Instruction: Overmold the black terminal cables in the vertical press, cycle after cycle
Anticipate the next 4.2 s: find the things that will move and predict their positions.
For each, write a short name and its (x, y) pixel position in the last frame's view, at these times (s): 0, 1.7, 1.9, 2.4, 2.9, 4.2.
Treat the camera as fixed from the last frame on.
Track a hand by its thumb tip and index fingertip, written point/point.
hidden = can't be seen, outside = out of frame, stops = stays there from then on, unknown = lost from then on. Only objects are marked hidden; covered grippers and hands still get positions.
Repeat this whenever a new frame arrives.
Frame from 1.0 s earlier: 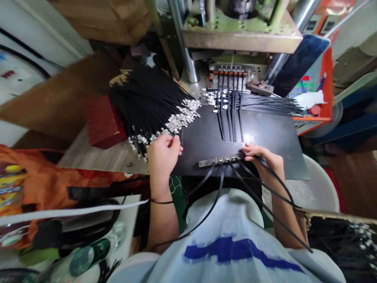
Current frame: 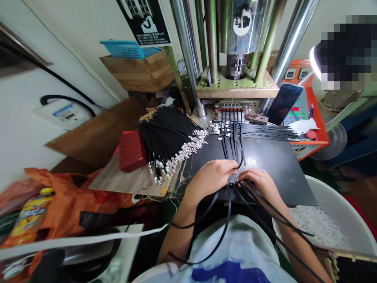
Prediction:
slotted metal jig bar: (234, 182) (225, 181) (226, 180) (231, 181) stops
slotted metal jig bar: (230, 106) (235, 105) (240, 104) (238, 104) (232, 106) (244, 159)
bunch of black terminal cables: (232, 135) (232, 135) (232, 135) (232, 135) (240, 144) (251, 131)
bunch of black terminal cables: (236, 211) (234, 197) (233, 202) stops
left hand: (235, 172)/(238, 174) (229, 103)/(229, 103) (237, 108)/(235, 108) (237, 106)/(233, 106) (224, 109)/(219, 109) (233, 159)/(232, 157)
right hand: (242, 180)/(240, 183) (249, 182)/(240, 178) (250, 180)/(241, 177) (297, 257)/(284, 249) (269, 156)/(262, 154) (250, 159)/(248, 149)

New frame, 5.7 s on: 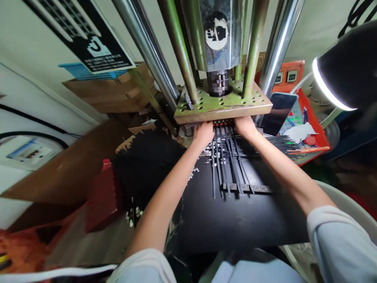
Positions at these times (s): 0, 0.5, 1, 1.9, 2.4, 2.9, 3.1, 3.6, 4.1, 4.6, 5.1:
slotted metal jig bar: (246, 189) (246, 189) (246, 189) (246, 189) (246, 189) (246, 189) (246, 189) (250, 215) (257, 213) stops
left hand: (210, 130)/(213, 125) (217, 130)/(220, 125) (219, 133)/(219, 127) (221, 130)/(218, 131) unknown
right hand: (226, 124)/(228, 117) (228, 128)/(224, 123) (228, 130)/(221, 125) (279, 121)/(286, 121) (273, 127)/(281, 113) (279, 130)/(288, 116) (267, 167)/(264, 162) (279, 218)/(269, 202) (310, 240)/(295, 213) (309, 233)/(297, 212) (306, 235)/(292, 211)

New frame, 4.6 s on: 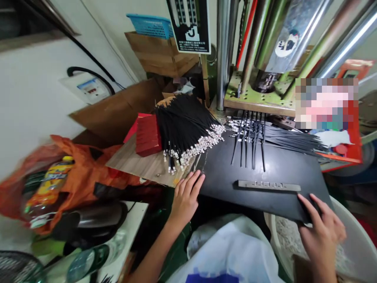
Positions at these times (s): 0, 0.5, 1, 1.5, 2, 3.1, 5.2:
bunch of black terminal cables: hidden hidden (210, 136) (247, 156) (237, 136) (191, 151) (246, 198)
right hand: (305, 219)/(303, 197) (302, 219)/(297, 196) (305, 219)/(307, 199) (265, 180)/(258, 175) (325, 182)/(317, 175) outside (296, 137)/(296, 131)

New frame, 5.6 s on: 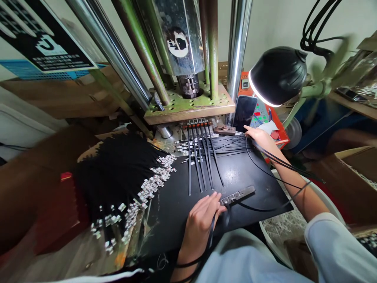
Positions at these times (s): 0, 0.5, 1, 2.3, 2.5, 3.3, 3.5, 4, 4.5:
bunch of black terminal cables: (215, 224) (212, 226) (213, 227) (219, 236) (219, 235) (219, 239) (221, 239) (216, 243) (219, 240)
left hand: (221, 207)/(224, 202) (220, 203)/(223, 198) (220, 203)/(223, 204) (222, 209)/(224, 207) (223, 209)/(224, 207) (223, 205)/(225, 204) (223, 206)/(225, 208) (210, 204)/(211, 200) (205, 203)/(207, 198)
right hand: (249, 137)/(244, 137) (251, 127)/(248, 127) (252, 122)/(249, 122) (246, 136)/(241, 138) (241, 137)/(240, 135) (247, 168)/(244, 168) (250, 184)/(246, 185) (248, 146)/(245, 142) (251, 132)/(245, 126)

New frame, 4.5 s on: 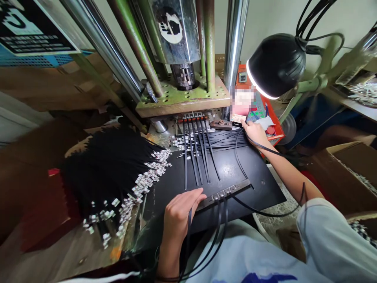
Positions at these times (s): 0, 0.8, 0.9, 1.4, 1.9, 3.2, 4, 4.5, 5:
bunch of black terminal cables: (215, 232) (216, 234) (220, 236) (230, 234) (224, 229) (228, 224) stops
left hand: (201, 197)/(204, 192) (192, 210)/(196, 205) (199, 207)/(204, 194) (212, 202)/(215, 206) (131, 194)/(127, 188) (203, 169)/(204, 169) (202, 168)/(204, 168) (137, 165)/(135, 156) (183, 129)/(181, 137)
right hand: (248, 127)/(242, 121) (272, 166)/(267, 164) (263, 183)/(259, 186) (240, 192)/(234, 195) (239, 195)/(231, 198) (246, 120)/(248, 120) (246, 125)/(247, 122) (233, 180)/(224, 166) (259, 189)/(255, 188)

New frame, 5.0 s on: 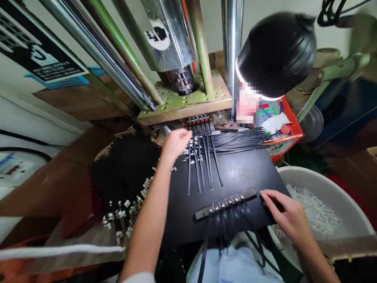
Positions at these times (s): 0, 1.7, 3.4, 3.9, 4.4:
slotted metal jig bar: (197, 119) hidden (227, 186) stops
slotted metal jig bar: (226, 204) (226, 204) (209, 160) (206, 138) (203, 121)
bunch of black terminal cables: (202, 159) (215, 139) (221, 143) hidden hidden
bunch of black terminal cables: (230, 240) (230, 240) (217, 201) (213, 172) (211, 153)
right hand: (267, 203)/(262, 201) (218, 152)/(221, 128) (237, 152)/(230, 152) unknown

